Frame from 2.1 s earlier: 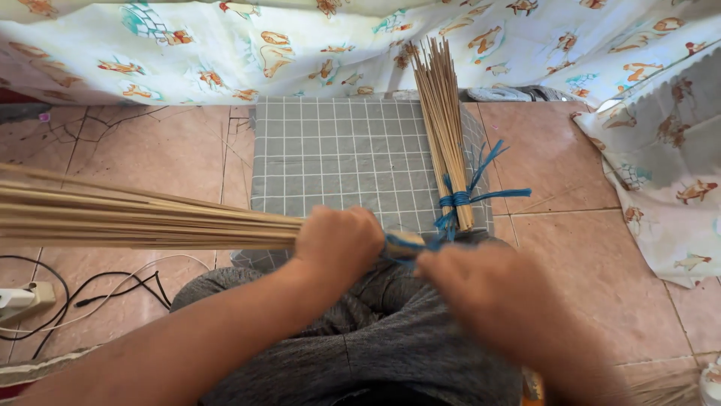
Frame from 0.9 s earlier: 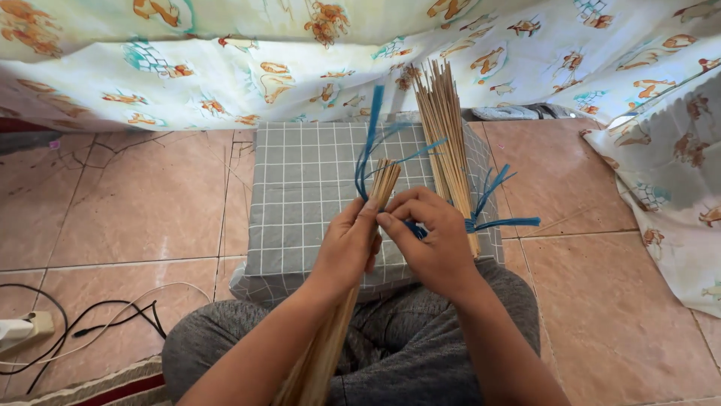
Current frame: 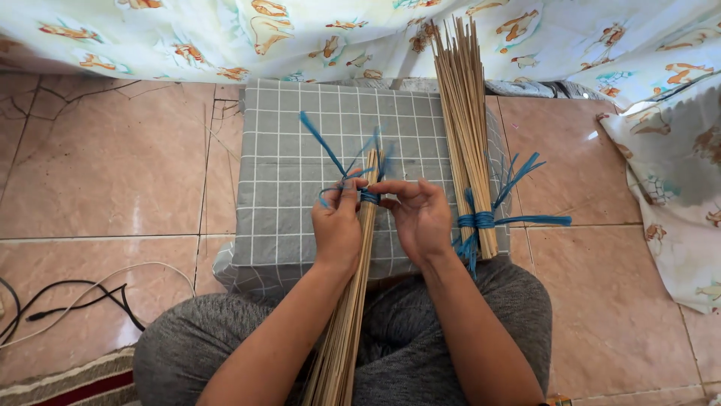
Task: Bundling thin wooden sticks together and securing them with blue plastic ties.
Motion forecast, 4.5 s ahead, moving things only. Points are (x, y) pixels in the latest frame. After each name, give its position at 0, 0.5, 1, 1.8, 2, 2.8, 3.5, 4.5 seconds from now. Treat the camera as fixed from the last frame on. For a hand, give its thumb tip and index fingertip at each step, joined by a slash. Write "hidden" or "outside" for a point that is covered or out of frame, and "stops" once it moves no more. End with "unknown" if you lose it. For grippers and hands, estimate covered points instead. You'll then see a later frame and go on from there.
bundle of thin wooden sticks: (344, 329) (346, 334) (353, 331) (343, 338) (339, 334) (333, 330) (342, 328) (355, 316)
blue plastic tie: (370, 196) (373, 193) (387, 197) (386, 219) (380, 212) (360, 198) (382, 194) (385, 188)
left hand: (353, 179)/(367, 179) (361, 183)/(377, 189) (395, 196)/(404, 191) (346, 198)/(354, 199) (343, 196)/(344, 201) (347, 187)/(349, 198) (377, 205)/(380, 206) (378, 185)/(386, 182)
right hand: (419, 181)/(388, 184) (377, 206)/(371, 178) (382, 189)/(372, 178) (372, 205)/(369, 201) (365, 200)/(365, 191) (368, 200)/(366, 199) (389, 176)/(383, 178) (392, 175)/(397, 160)

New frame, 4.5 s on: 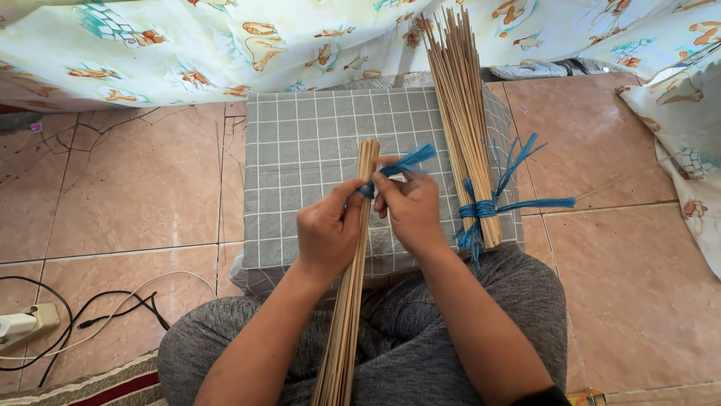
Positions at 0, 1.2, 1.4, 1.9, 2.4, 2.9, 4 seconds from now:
left hand: (358, 187)/(366, 182) (356, 189)/(362, 188) (358, 198)/(367, 195) (350, 194)/(361, 200) (353, 196)/(362, 200) (353, 192)/(363, 201) (327, 182)/(334, 195)
right hand: (377, 175)/(381, 160) (367, 189)/(364, 189) (377, 186)/(371, 188) (369, 197)/(363, 185) (363, 200)/(361, 198) (373, 196)/(372, 224) (403, 210)/(365, 179)

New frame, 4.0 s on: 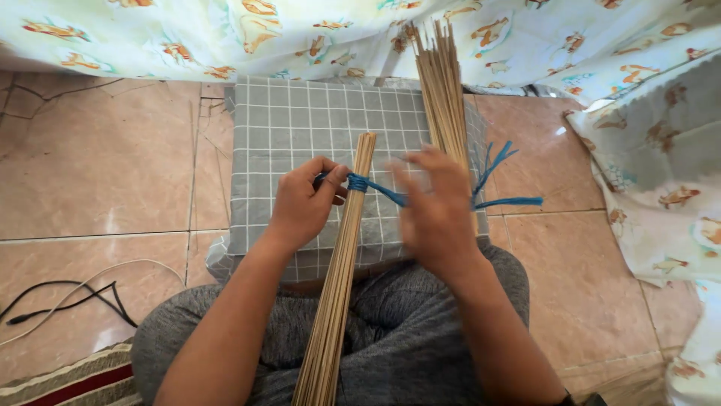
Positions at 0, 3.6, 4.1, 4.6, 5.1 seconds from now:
bundle of thin wooden sticks: (332, 310) (423, 136) stops
bundle of thin wooden sticks: (448, 126) (448, 126) (451, 131) (454, 128) (446, 165)
blue plastic tie: (358, 183) (433, 198) stops
blue plastic tie: (482, 204) (482, 204) (475, 205) (483, 205) (492, 293)
right hand: (415, 196)/(387, 164) (484, 197)/(494, 190) (461, 199)/(479, 185) (475, 204)/(489, 177) (484, 290)/(503, 248)

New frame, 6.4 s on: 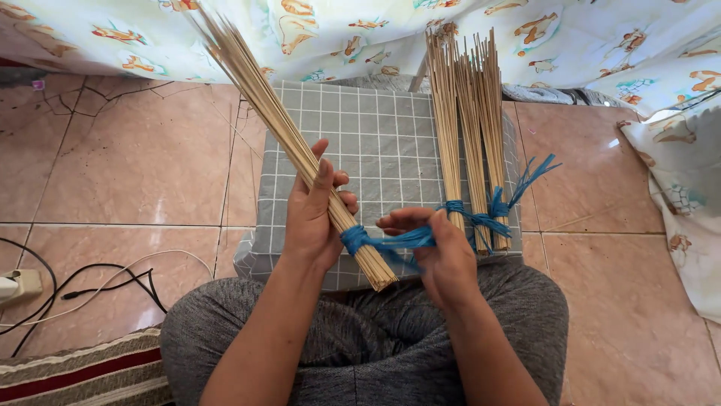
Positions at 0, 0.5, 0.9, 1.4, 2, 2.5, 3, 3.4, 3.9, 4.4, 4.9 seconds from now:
bundle of thin wooden sticks: (295, 147) (304, 140) (299, 140) (294, 142) (306, 137) (315, 145) (288, 153) (327, 147) (244, 149) (313, 144) (298, 150)
blue plastic tie: (356, 239) (362, 258) (364, 250) (362, 249) (358, 252) (366, 256) (353, 254) (384, 264) (379, 271) (403, 168) (416, 165)
left hand: (325, 162)/(321, 145) (342, 167)/(357, 145) (346, 163)/(352, 148) (340, 161)/(345, 153) (348, 160)/(356, 157) (350, 162)/(363, 153) (324, 160)/(341, 150) (373, 179)/(382, 188) (279, 153)/(294, 169) (328, 182)/(323, 194) (307, 182)/(285, 189)
right hand: (440, 212)/(393, 214) (424, 239)/(396, 219) (378, 256)/(377, 252) (376, 251)/(376, 246) (376, 253)/(370, 257) (413, 246)/(393, 243) (457, 207)/(420, 205) (361, 255)/(360, 213) (353, 278)/(352, 236) (384, 172)/(403, 144) (436, 231)/(439, 211)

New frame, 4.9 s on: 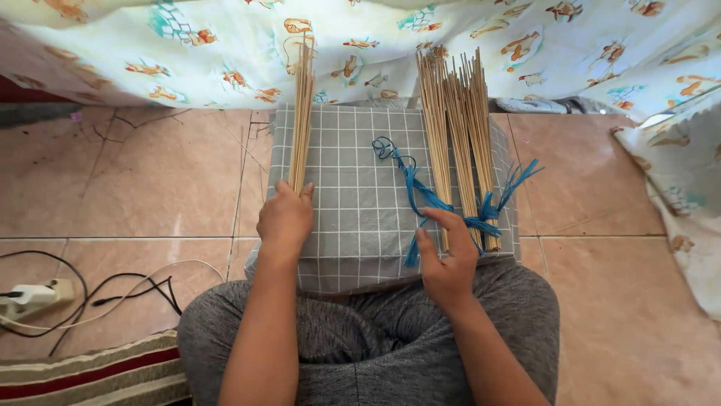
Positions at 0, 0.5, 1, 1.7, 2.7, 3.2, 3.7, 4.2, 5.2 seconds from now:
bundle of thin wooden sticks: (299, 158) (313, 158) (326, 157) (316, 157) (297, 135) stops
bundle of thin wooden sticks: (481, 151) (481, 151) (481, 151) (481, 151) (488, 135) (503, 148) (324, 130) (241, 114) (275, 126)
blue plastic tie: (489, 211) (489, 211) (489, 211) (489, 211) (497, 198) (512, 237) (385, 238) (354, 210) (353, 224)
left hand: (307, 187)/(288, 195) (313, 177)/(286, 169) (322, 178)/(302, 175) (333, 182)/(318, 178) (330, 187)/(309, 153) (362, 185)/(348, 158) (367, 166)/(376, 145) (315, 141)/(300, 109) (317, 146)/(294, 109)
right hand: (422, 225)/(424, 206) (430, 217)/(428, 206) (426, 215)/(424, 204) (414, 215)/(411, 207) (494, 206)/(518, 188) (502, 253)/(533, 222) (381, 249)/(422, 201) (370, 218)/(368, 204) (372, 221)/(369, 223)

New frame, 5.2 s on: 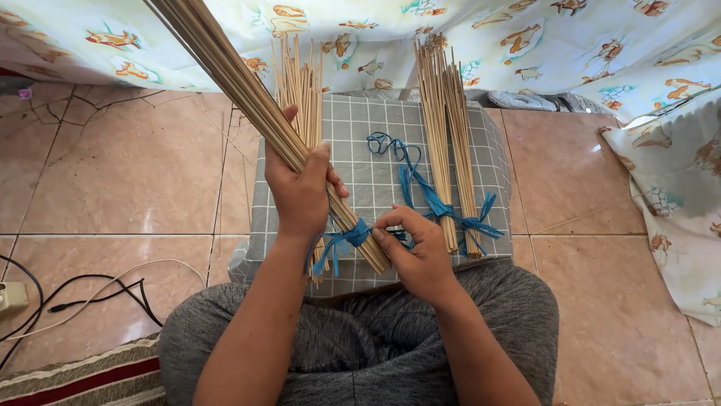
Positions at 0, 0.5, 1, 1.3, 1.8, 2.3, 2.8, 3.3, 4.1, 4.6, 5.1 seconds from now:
bundle of thin wooden sticks: (270, 124) (269, 128) (287, 135) (292, 150) (257, 138) (241, 145) (275, 142) (315, 134) (270, 146) (330, 165) (318, 151)
blue plastic tie: (358, 233) (357, 238) (348, 246) (350, 242) (335, 265) (340, 274) (358, 279) (370, 326) (464, 128) (412, 144) (412, 144)
left hand: (318, 147)/(293, 107) (316, 149)/(291, 110) (326, 152)/(306, 113) (323, 150)/(314, 118) (292, 154)/(301, 129) (249, 142)/(292, 110) (317, 153)/(329, 145) (360, 186)/(369, 181) (254, 152)/(299, 164) (335, 158)/(326, 163) (333, 167)/(306, 132)
right hand: (374, 228)/(371, 230) (375, 235)/(374, 226) (361, 243)/(360, 239) (378, 243)/(383, 243) (460, 321)/(399, 261) (459, 199)/(428, 189) (337, 286)/(335, 241) (355, 290)/(354, 252) (444, 117)/(452, 105) (427, 213)/(438, 191) (427, 216)/(434, 195)

